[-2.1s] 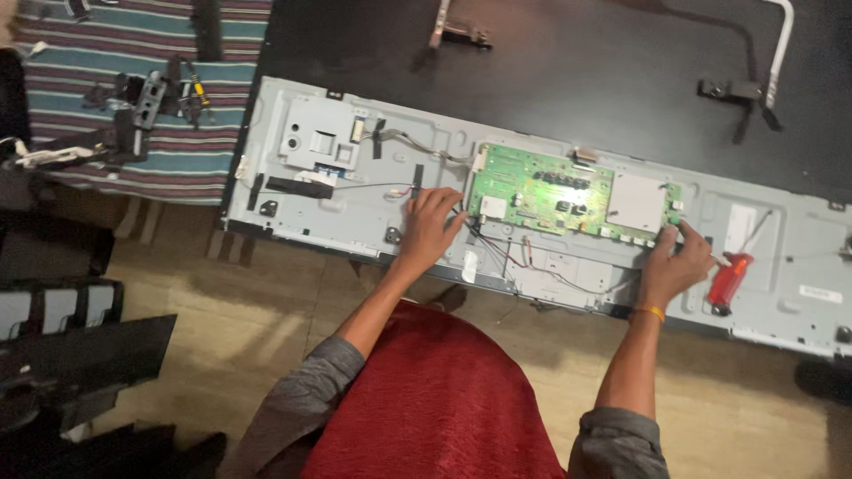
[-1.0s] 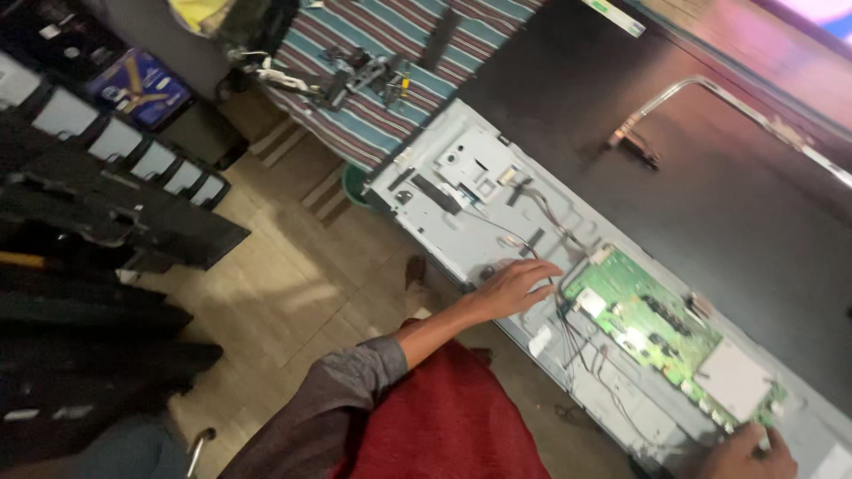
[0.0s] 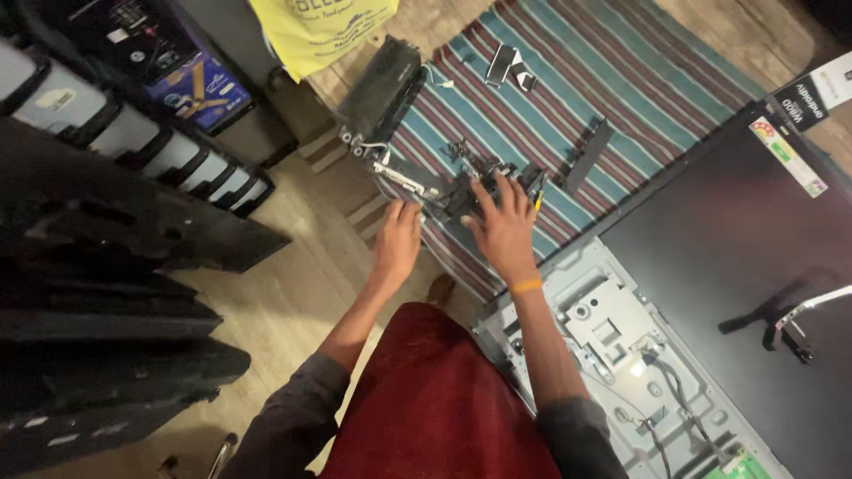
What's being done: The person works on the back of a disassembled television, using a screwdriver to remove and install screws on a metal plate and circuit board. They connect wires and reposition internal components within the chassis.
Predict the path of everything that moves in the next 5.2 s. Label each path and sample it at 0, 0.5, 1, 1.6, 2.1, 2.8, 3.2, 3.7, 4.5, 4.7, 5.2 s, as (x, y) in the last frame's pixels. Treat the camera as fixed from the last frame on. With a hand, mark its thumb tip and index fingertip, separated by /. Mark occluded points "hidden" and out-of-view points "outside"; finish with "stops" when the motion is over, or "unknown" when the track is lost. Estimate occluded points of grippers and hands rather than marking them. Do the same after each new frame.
handful of small silver screws: hidden hidden (473, 153) (473, 153) (469, 143) (464, 152) (461, 151) (442, 146) (540, 281) (563, 331) (619, 454)
black plastic bracket: (498, 184) (532, 155) (528, 135) (528, 135) (528, 135) (519, 134) (513, 140) (514, 121) stops
left hand: (423, 215)/(420, 203) (419, 206)/(418, 187) (409, 177)/(411, 170) (473, 133)/(464, 127) (459, 125)/(457, 127) (466, 161)/(462, 147) (464, 149)/(455, 146) (446, 124)/(451, 136) (554, 272)/(557, 282) (577, 325)/(583, 328) (640, 449)/(640, 451)
right hand: (464, 219)/(475, 182) (487, 180)/(488, 153) (482, 187)/(471, 160) (477, 154)/(489, 150) (489, 152)/(495, 160) (487, 159)/(491, 156) (495, 174)/(504, 173) (509, 171)/(513, 170) (602, 336)/(608, 329) (659, 441)/(670, 438) outside

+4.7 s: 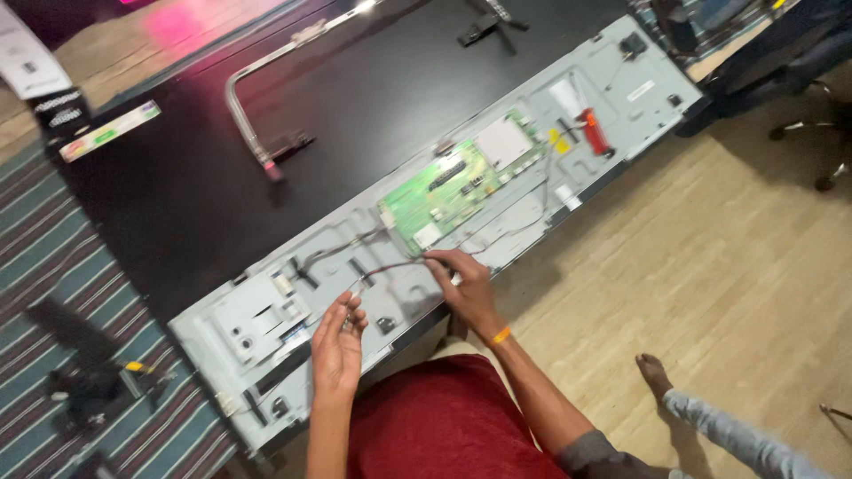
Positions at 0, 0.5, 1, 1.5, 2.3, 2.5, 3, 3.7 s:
handful of small silver screws: (349, 319) (457, 273) (466, 280) hidden hidden hidden hidden hidden
wooden drawer with white handle: hidden hidden hidden hidden hidden (509, 221) (533, 222) (615, 233)
grey cable bundle with white connectors: hidden (523, 242) (518, 238) (511, 244) (514, 237) (513, 240) (506, 253) (586, 174)
left hand: (340, 309)/(347, 297) (451, 258)/(455, 252) (459, 263)/(466, 260) (464, 242)/(465, 239) (493, 290)/(495, 291) (539, 296)/(543, 297) (611, 279)/(611, 282) (593, 295)/(592, 294)
right hand: (431, 264)/(429, 254) (554, 220)/(550, 216) (513, 224)/(502, 225) (522, 227)/(515, 221) (514, 211)/(496, 213) (514, 223)/(499, 225) (513, 277)/(510, 283) (610, 160)/(603, 175)

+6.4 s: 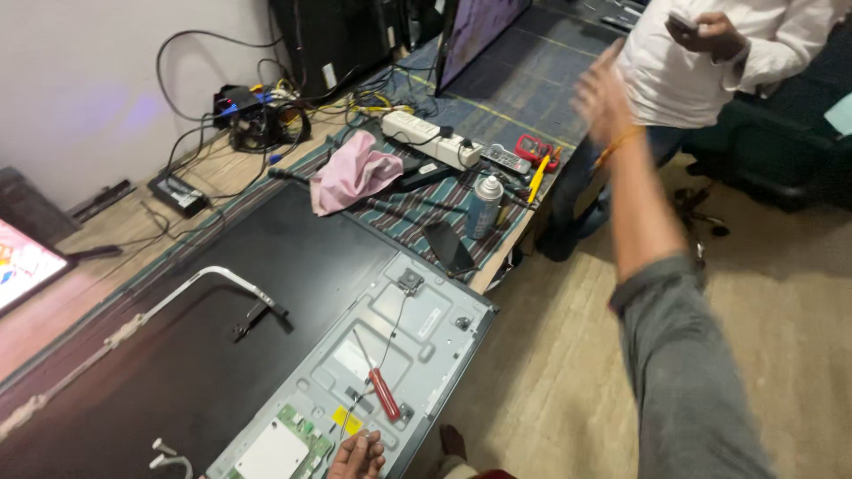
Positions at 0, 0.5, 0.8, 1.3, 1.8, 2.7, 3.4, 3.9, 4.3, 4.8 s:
handful of small silver screws: hidden (375, 434) hidden hidden hidden (388, 429) (393, 425) (380, 436) (369, 429) (365, 418)
left hand: (363, 432)/(367, 424) (368, 420)/(370, 413) (354, 418)/(356, 408) (355, 413)/(364, 405) (367, 407)/(375, 399) (380, 400)/(390, 398) (388, 411)/(389, 405) (373, 420)/(374, 414) (363, 418)/(364, 411) (352, 410)/(360, 396)
right hand: (602, 67)/(587, 68) (556, 141)/(545, 141) (405, 362)/(400, 359) (441, 321)/(438, 314) (455, 308)/(453, 302) (637, 145)/(635, 178) (627, 146)/(620, 180) (638, 60)/(622, 74) (448, 309)/(447, 315) (414, 364)/(412, 372)

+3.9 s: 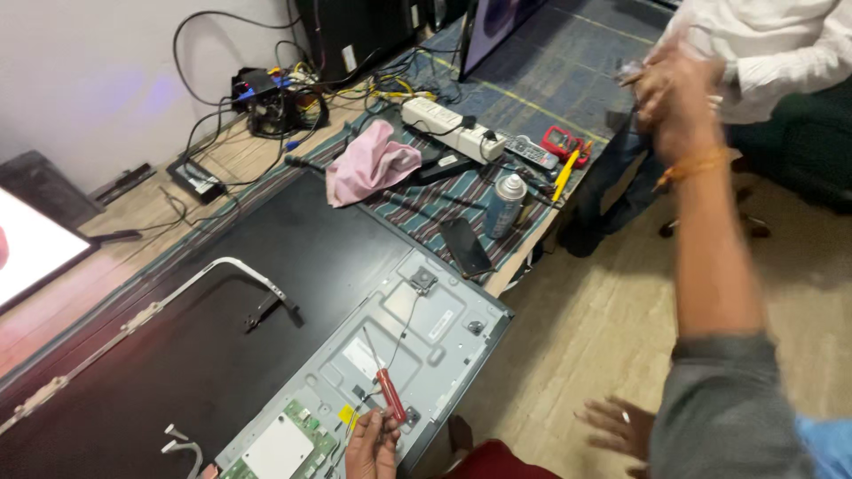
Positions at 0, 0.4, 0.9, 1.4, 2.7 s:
handful of small silver screws: (382, 432) (370, 427) (365, 419) (376, 436) (373, 446)
left hand: (375, 416)/(377, 409) (364, 415)/(366, 408) (353, 410)/(361, 396) (362, 427)/(370, 419) (356, 432)/(367, 425)
right hand: (671, 56)/(652, 71) (454, 312)/(453, 318) (417, 366)/(415, 373) (409, 384)/(409, 387) (385, 417)/(385, 410)

